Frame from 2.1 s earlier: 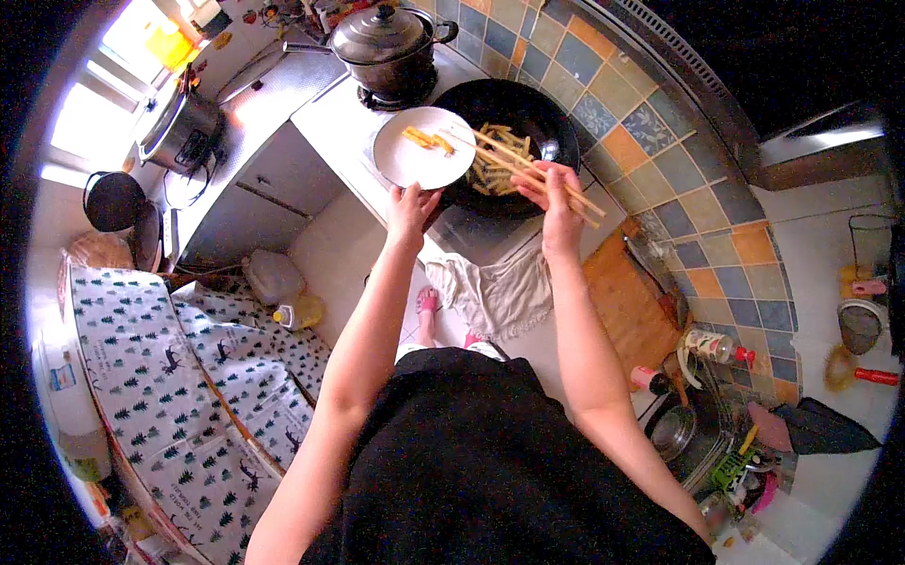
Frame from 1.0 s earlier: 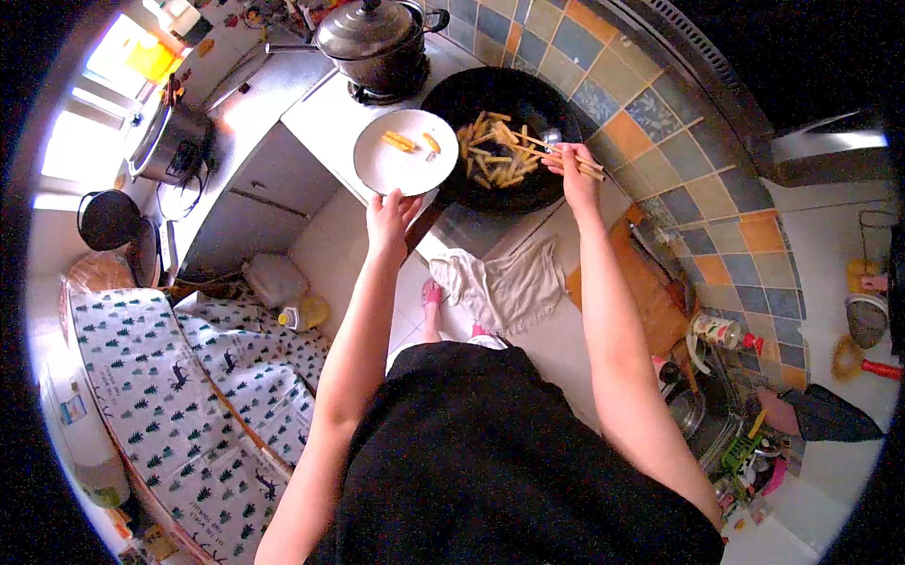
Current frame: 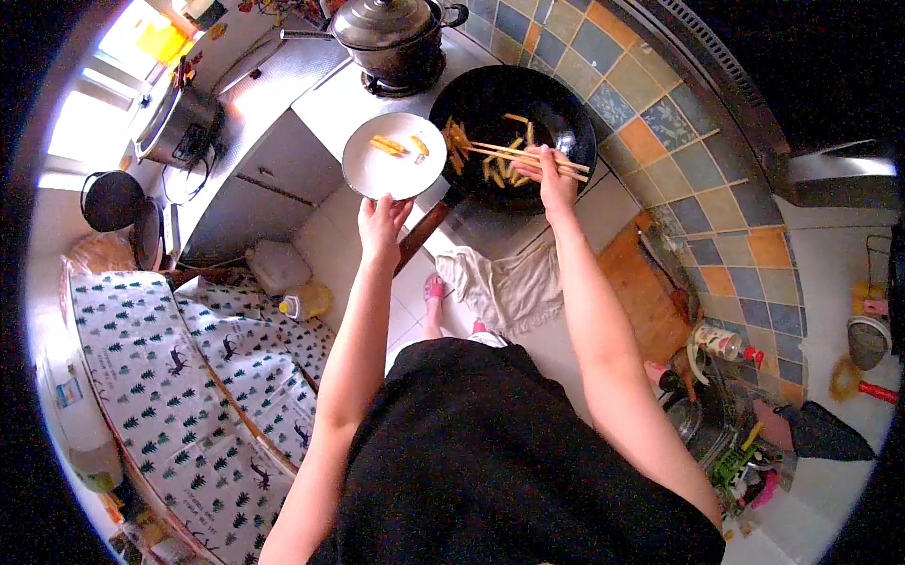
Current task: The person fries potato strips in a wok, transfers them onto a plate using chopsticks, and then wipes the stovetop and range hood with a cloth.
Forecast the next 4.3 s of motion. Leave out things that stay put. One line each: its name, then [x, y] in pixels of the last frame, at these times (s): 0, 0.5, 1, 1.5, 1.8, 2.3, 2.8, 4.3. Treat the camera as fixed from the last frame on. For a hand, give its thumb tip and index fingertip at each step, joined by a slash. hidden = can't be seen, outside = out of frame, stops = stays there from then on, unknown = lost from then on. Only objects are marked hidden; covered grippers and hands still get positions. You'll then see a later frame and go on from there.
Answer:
white round plate: [394, 155] [379, 162] [376, 162] [382, 163] [384, 163] [390, 163] [411, 161] [386, 167]
pair of wooden chopsticks: [526, 158] [526, 160] [536, 153] [528, 179] [531, 180] [536, 167] [516, 176] [524, 169]
bunch of fried potato strips: hidden hidden hidden hidden [467, 145] [459, 126] [428, 157] [410, 159]
right hand: [547, 147]/[531, 149] [547, 147]/[533, 150] [559, 144]/[543, 146] [558, 169]/[542, 171] [564, 173]/[547, 173] [584, 167]/[561, 165] [541, 165]/[523, 165] [551, 157]/[533, 162]

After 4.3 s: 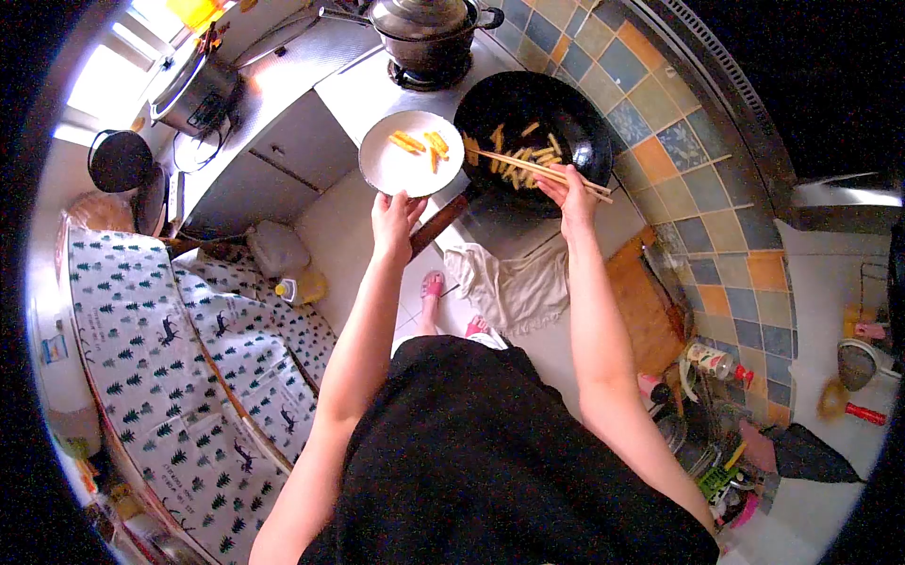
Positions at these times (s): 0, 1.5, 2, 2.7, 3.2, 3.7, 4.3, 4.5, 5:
white round plate: [412, 154] [407, 153] [417, 151] [440, 152] [438, 153] [427, 157] stops
pair of wooden chopsticks: [544, 172] [543, 170] [563, 160] [519, 194] [532, 194] [583, 201] [549, 194] stops
bunch of fried potato strips: [471, 148] [476, 142] [488, 115] [430, 163] [427, 165] [415, 165] stops
left hand: [404, 190]/[404, 186] [400, 190]/[401, 186] [409, 187]/[408, 181] [430, 192]/[429, 185] [426, 194]/[426, 189] [415, 197]/[414, 191] stops
right hand: [572, 164]/[553, 166] [572, 166]/[557, 169] [606, 164]/[584, 158] [556, 188]/[532, 187] [566, 187]/[542, 183] [600, 193]/[586, 190] [556, 184]/[547, 181] [552, 179]/[545, 178] [570, 175]/[555, 179]

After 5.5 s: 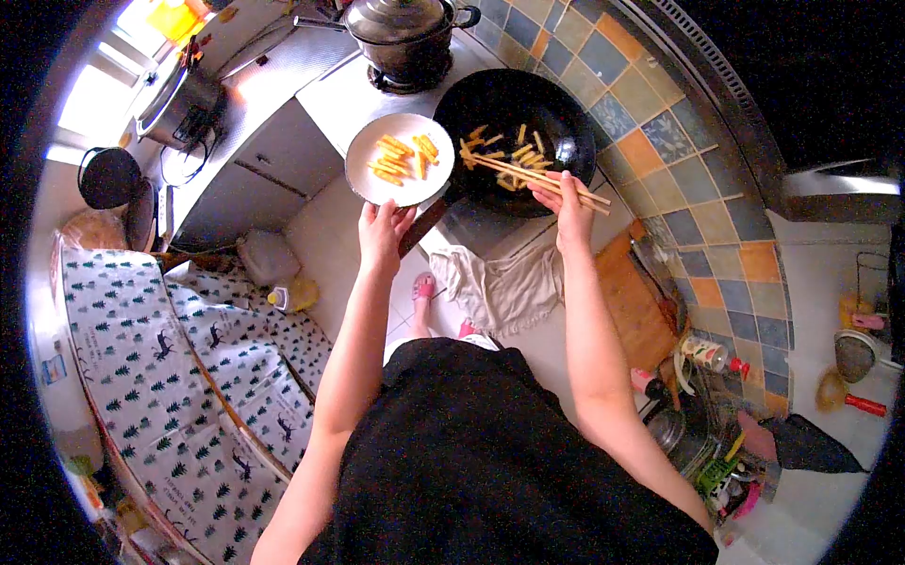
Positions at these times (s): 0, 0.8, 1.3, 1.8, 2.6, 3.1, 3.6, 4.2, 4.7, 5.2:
pair of wooden chopsticks: [540, 181] [549, 172] [513, 173] [543, 176] [522, 173] [530, 179] [524, 163] [520, 157] [522, 157] [567, 168]
bunch of fried potato strips: [468, 155] [479, 135] [421, 135] hidden hidden hidden hidden hidden hidden hidden
bunch of fried potato strips: hidden hidden hidden hidden [457, 149] [472, 142] [438, 115] hidden hidden hidden
right hand: [568, 172]/[549, 175] [582, 170]/[563, 170] [550, 167]/[528, 168] [571, 174]/[556, 173] [543, 162]/[529, 166] [547, 174]/[533, 175] [561, 159]/[540, 160] [558, 155]/[540, 156] [534, 147]/[527, 150] [579, 162]/[569, 165]

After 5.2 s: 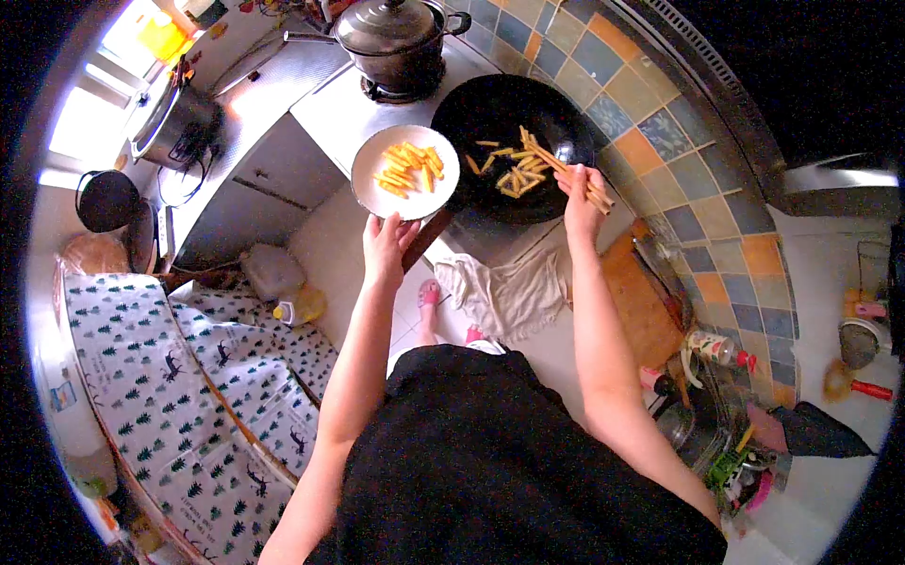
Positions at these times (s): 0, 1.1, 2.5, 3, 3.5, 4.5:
white round plate: [406, 172] [415, 173] [414, 172] [420, 170] [434, 173] [436, 179]
pair of wooden chopsticks: [568, 174] [563, 169] [546, 196] [560, 202] [546, 223] [575, 204]
bunch of fried potato strips: [527, 138] [506, 140] [482, 164] [462, 151] [466, 175] hidden
left hand: [396, 213]/[395, 206] [405, 214]/[404, 206] [405, 213]/[404, 205] [411, 212]/[410, 206] [422, 217]/[421, 208] [422, 219]/[422, 213]
right hand: [580, 167]/[570, 171] [578, 160]/[570, 165] [558, 189]/[545, 192] [592, 198]/[576, 199] [567, 217]/[544, 210] [585, 196]/[580, 193]

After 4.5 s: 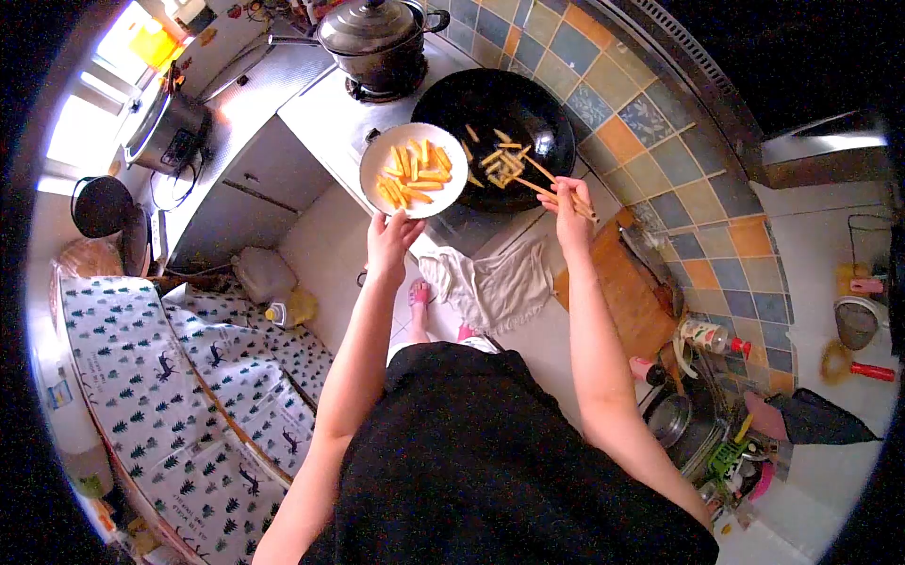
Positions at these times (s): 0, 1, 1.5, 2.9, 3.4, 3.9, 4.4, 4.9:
pair of wooden chopsticks: [554, 191] [555, 181] [534, 205] [551, 174] [562, 192] [540, 173] [527, 177] [535, 181]
right hand: [563, 182]/[559, 180] [583, 173]/[571, 179] [542, 198]/[535, 202] [591, 172]/[572, 171] [577, 181]/[573, 186] [550, 163]/[545, 170] [539, 165]/[533, 170] [552, 171]/[540, 174]

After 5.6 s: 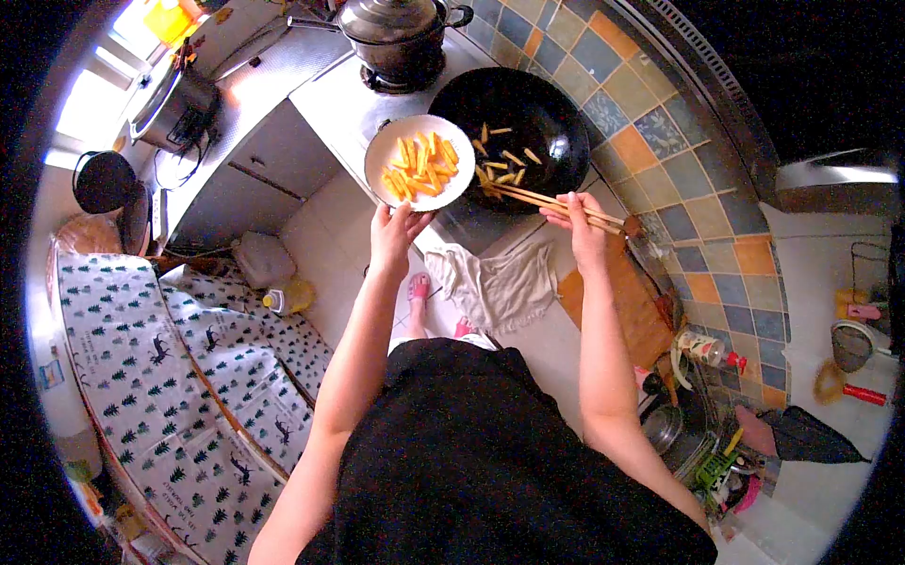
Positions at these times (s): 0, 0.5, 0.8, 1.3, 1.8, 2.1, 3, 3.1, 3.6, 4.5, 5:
white round plate: [420, 162] [425, 161] [430, 161] [438, 160] [419, 159] [411, 158] [409, 160] [408, 160] [407, 160] [412, 161] [426, 158]
pair of wooden chopsticks: [557, 206] [562, 205] [591, 182] [534, 179] [564, 173] [547, 167] [524, 161] [527, 164] [524, 181] [538, 189] [525, 184]
bunch of fried potato strips: [486, 182] [495, 181] [507, 141] [427, 147] hidden hidden hidden hidden hidden hidden hidden
bunch of fried potato strips: hidden hidden hidden hidden hidden hidden [490, 133] [491, 133] [479, 135] [480, 147] [435, 125]
right hand: [576, 194]/[565, 198] [575, 190]/[563, 196] [623, 177]/[604, 178] [572, 167]/[550, 171] [590, 171]/[577, 170] [565, 161]/[560, 164] [533, 153]/[530, 158] [533, 156]/[530, 161] [535, 179]/[527, 180] [552, 184]/[542, 186] [553, 179]/[536, 179]

